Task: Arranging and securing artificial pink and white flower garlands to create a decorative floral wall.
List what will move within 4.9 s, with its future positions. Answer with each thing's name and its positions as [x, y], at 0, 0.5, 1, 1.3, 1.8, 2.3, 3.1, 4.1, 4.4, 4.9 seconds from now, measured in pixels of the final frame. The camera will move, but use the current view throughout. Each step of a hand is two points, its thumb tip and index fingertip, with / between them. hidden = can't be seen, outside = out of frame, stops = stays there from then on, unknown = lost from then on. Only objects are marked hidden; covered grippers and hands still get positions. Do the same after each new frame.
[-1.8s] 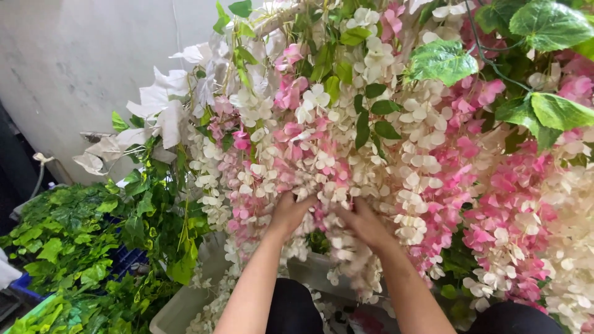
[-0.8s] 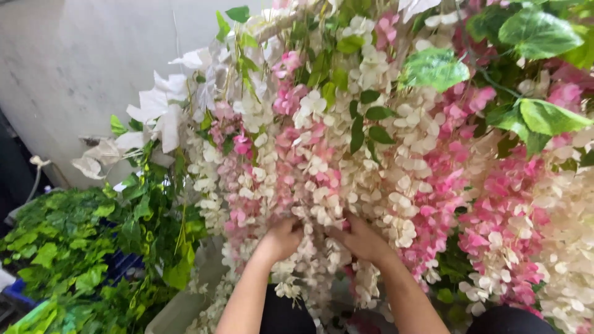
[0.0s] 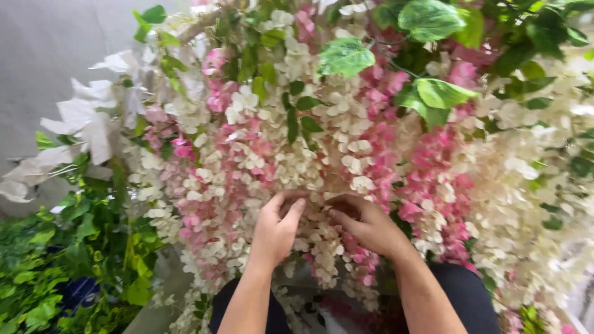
left hand: [304, 203]/[309, 197] [475, 226]/[476, 216] outside outside outside outside outside outside outside outside
right hand: [334, 214]/[328, 205] [492, 238]/[483, 225] outside outside outside outside outside outside outside outside

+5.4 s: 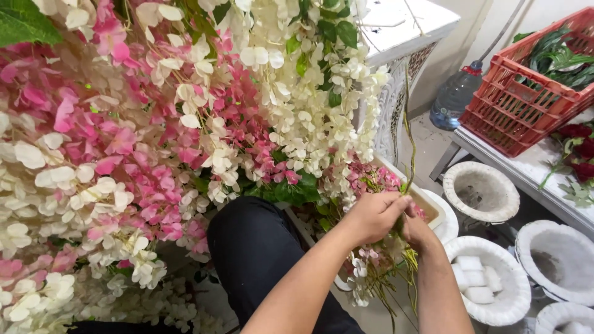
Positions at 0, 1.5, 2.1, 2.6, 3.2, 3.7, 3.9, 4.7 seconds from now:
white and pale pink wisteria sprig with a bendable stem: [399, 221] [375, 186] [386, 180] [374, 192] hidden outside outside outside
left hand: [410, 198]/[404, 222] [374, 138]/[388, 163] [352, 80]/[376, 120] outside/[351, 56] unknown
right hand: [394, 204]/[384, 212] [342, 227]/[351, 219] [351, 215]/[342, 211] [333, 257]/[331, 256] [440, 162]/[387, 167] [267, 250]/[224, 251] [152, 315]/[156, 284] [105, 273]/[113, 284]

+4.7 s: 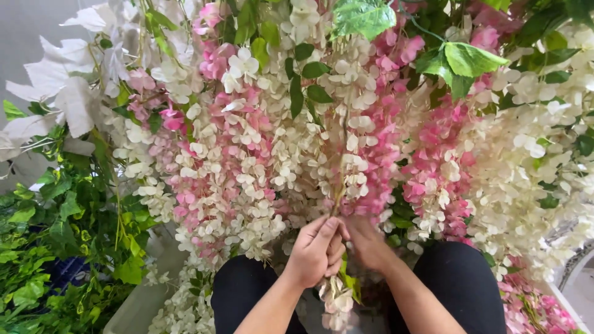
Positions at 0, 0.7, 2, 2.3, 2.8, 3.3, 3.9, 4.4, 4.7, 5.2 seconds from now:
white and pale pink wisteria sprig with a bendable stem: [338, 274] [322, 266] [368, 281] [372, 281] [370, 289] [367, 295] [352, 295] [357, 295] [352, 293] [344, 287]
left hand: [333, 221]/[343, 236] [314, 204]/[328, 218] [370, 255]/[378, 267] [376, 269]/[377, 286] [376, 270]/[378, 290] [368, 262]/[376, 270] [355, 259]/[365, 268] [366, 258]/[384, 269] [351, 245]/[357, 259] [320, 222]/[339, 245]
right hand: [348, 234]/[342, 242] [337, 296]/[344, 305] [393, 207]/[360, 208] [390, 206]/[382, 238] [407, 213]/[413, 191] [411, 199]/[409, 207] [409, 207]/[410, 219] [422, 208]/[419, 217] [409, 205]/[409, 220] [349, 251]/[348, 246]

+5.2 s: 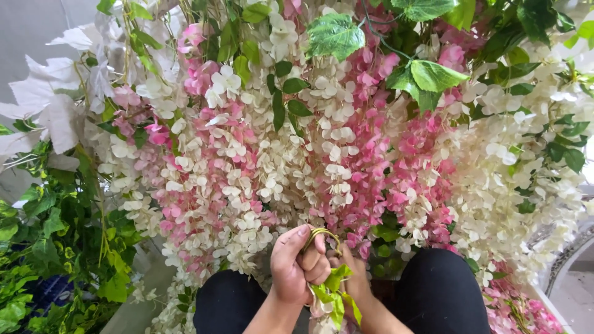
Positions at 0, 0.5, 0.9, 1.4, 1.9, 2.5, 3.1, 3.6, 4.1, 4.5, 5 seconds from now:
white and pale pink wisteria sprig with a bendable stem: [327, 292] [326, 292] [318, 286] [313, 288] [318, 293] [326, 290] [323, 264] [321, 270] [325, 263] stops
left hand: [301, 228]/[319, 250] [312, 229]/[321, 252] [296, 229]/[297, 253] [283, 222]/[287, 247] [298, 223]/[301, 250] [299, 224]/[303, 248] [305, 197]/[307, 220] [311, 201]/[311, 222] [314, 196]/[315, 218] [315, 200]/[318, 222] [318, 204]/[321, 223]
right hand: [334, 258]/[333, 254] [367, 218]/[364, 216] [319, 272]/[312, 268] [345, 250]/[344, 247] [359, 251]/[354, 253] [338, 281]/[341, 271] [331, 271]/[329, 255] [350, 235]/[356, 227] [342, 245]/[344, 240] [337, 259]/[327, 248] [342, 246]/[341, 233]

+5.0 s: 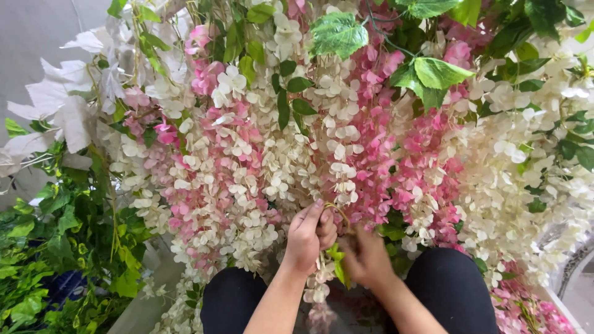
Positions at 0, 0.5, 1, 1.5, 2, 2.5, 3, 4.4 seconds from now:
white and pale pink wisteria sprig with a bendable stem: [324, 263] [321, 264] [327, 264] [326, 269] [321, 276] [323, 281] [321, 281] [319, 270]
left hand: [320, 202]/[323, 221] [317, 205]/[319, 222] [320, 206]/[324, 224] [318, 210]/[322, 226] [325, 216]/[332, 233] [327, 222]/[337, 235] [333, 225]/[334, 244] [323, 214]/[332, 228]
right hand: [344, 244]/[343, 231] [353, 240]/[352, 237] [347, 244]/[343, 247] [341, 256]/[344, 241] [349, 254]/[352, 259] [331, 255]/[338, 270] [354, 237]/[357, 253] [339, 243]/[346, 263]

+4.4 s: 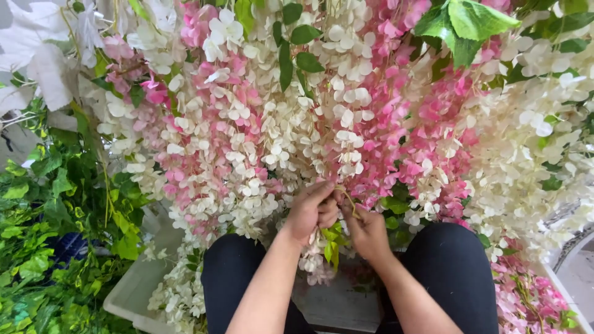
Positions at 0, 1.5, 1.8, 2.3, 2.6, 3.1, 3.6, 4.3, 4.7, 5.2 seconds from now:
white and pale pink wisteria sprig with a bendable stem: [323, 240] [324, 219] [316, 213] [315, 211] [311, 209] [306, 206] [287, 205] [62, 230] outside outside
left hand: [330, 183]/[339, 197] [327, 165]/[336, 174] [312, 159]/[324, 164] [304, 158]/[316, 164] [297, 155]/[308, 159] [285, 151]/[296, 154] [261, 146]/[272, 149] outside outside unknown
right hand: [346, 213]/[351, 234] [333, 212]/[336, 206] [340, 193]/[341, 197] [324, 211]/[334, 207] [325, 210]/[333, 219] [325, 204]/[334, 209] [318, 200]/[323, 197] [176, 157]/[167, 110] [77, 149]/[45, 103] [97, 157]/[119, 154]

